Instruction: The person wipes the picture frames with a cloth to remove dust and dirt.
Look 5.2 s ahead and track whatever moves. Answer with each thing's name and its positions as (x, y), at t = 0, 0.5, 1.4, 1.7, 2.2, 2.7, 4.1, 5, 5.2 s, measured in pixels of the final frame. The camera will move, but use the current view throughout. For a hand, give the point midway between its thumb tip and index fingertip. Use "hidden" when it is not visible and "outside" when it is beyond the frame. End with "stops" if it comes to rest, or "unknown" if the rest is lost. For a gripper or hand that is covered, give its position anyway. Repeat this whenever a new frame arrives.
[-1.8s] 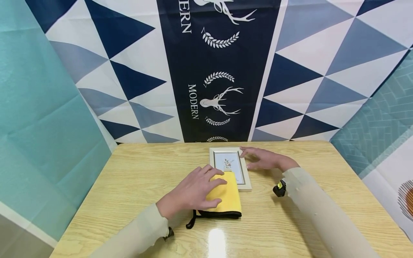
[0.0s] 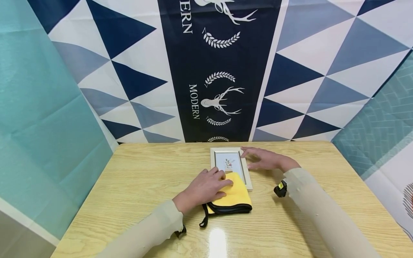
yellow cloth with black trim: (227, 193) (236, 192) (243, 193) (240, 193) (230, 193) (222, 193) (246, 193) (233, 194) (233, 194)
left hand: (236, 190) (245, 190) (251, 189) (247, 189) (236, 189) (229, 191) (254, 189) (241, 190) (241, 190)

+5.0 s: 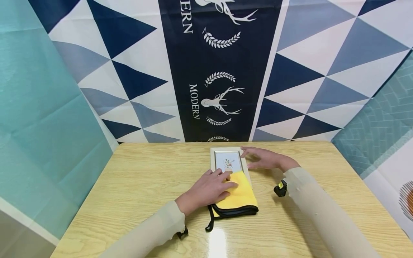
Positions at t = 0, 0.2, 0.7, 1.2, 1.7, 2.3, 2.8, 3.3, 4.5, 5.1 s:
yellow cloth with black trim: (233, 194) (233, 194) (233, 195) (231, 195) (231, 195) (231, 195) (230, 195) (228, 194) (227, 192) (247, 179)
left hand: (241, 190) (241, 190) (240, 187) (229, 178) (215, 168) (218, 167) (219, 173) (220, 174) stops
right hand: (250, 163) (250, 163) (250, 161) (248, 159) (242, 179) (232, 204) (233, 216) (234, 207) (236, 198) (259, 184)

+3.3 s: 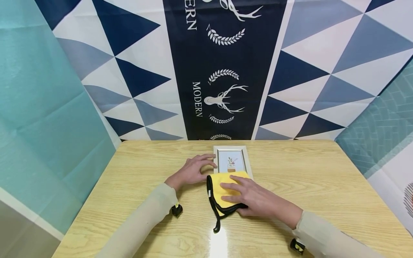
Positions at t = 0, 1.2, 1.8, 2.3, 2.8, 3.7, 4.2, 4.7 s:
yellow cloth with black trim: (231, 192) (230, 190) (250, 178) (250, 180) (250, 181) (247, 170) (245, 160) (244, 152)
right hand: (236, 206) (239, 196) (262, 183) (262, 185) (261, 185) (257, 171) (255, 161) (254, 154)

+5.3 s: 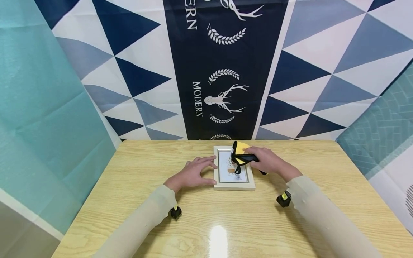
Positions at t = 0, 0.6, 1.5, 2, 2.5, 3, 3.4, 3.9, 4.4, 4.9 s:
yellow cloth with black trim: (244, 153) (246, 162) (249, 177) (248, 177) (246, 169) (245, 155) (244, 150) (244, 152) (245, 163) (247, 174)
right hand: (254, 156) (255, 164) (258, 180) (257, 179) (256, 170) (254, 157) (253, 153) (252, 155) (254, 166) (257, 178)

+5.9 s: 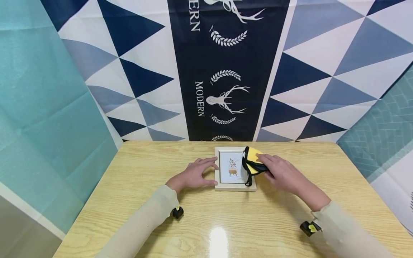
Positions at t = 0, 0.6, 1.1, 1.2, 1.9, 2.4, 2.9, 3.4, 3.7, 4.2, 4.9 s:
yellow cloth with black trim: (256, 161) (258, 149) (256, 151) (256, 152) (250, 154) (250, 155) (251, 159) (252, 165) (253, 170) (254, 173) (252, 164)
right hand: (267, 164) (267, 152) (262, 147) (261, 147) (254, 147) (254, 151) (254, 155) (255, 161) (257, 166) (257, 168) (255, 159)

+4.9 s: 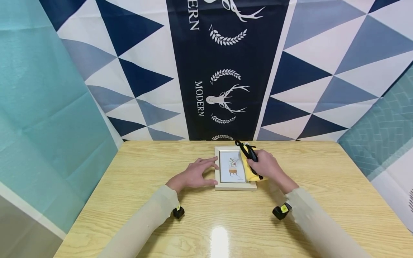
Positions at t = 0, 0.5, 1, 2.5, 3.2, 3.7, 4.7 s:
yellow cloth with black trim: (252, 163) (250, 155) (251, 156) (253, 171) (251, 159) (250, 155) (253, 146)
right hand: (255, 159) (253, 152) (254, 153) (256, 169) (254, 156) (254, 152) (256, 142)

